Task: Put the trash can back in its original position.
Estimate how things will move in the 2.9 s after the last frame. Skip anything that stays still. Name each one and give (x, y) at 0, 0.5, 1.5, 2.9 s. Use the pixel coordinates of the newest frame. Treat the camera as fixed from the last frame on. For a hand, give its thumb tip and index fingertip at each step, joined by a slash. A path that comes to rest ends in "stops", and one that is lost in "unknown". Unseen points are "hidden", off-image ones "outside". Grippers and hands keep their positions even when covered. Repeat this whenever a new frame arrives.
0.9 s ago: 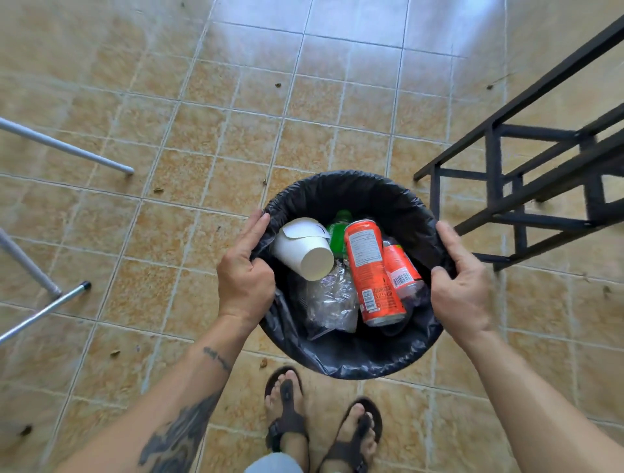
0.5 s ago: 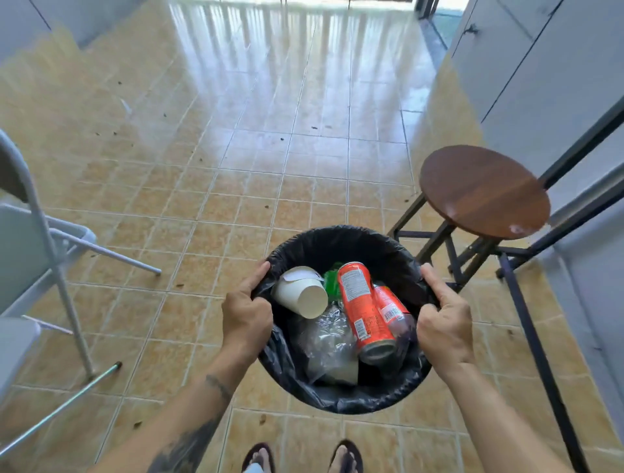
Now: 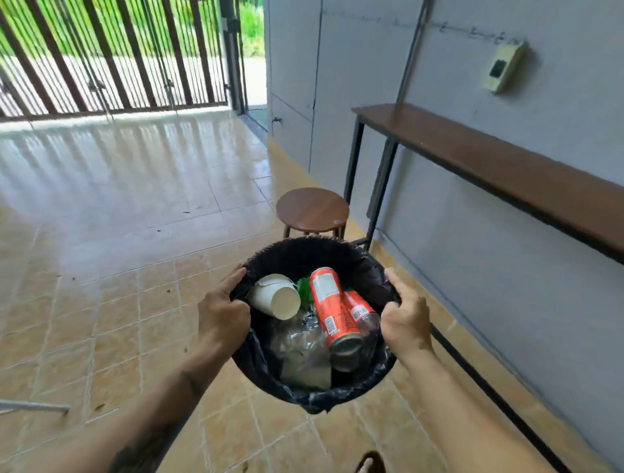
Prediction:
black-lined round trash can: (314, 324) outside hidden outside
left hand: (236, 313)/(245, 267) (490, 461)/(514, 387) unknown
right hand: (393, 307)/(384, 271) outside unknown

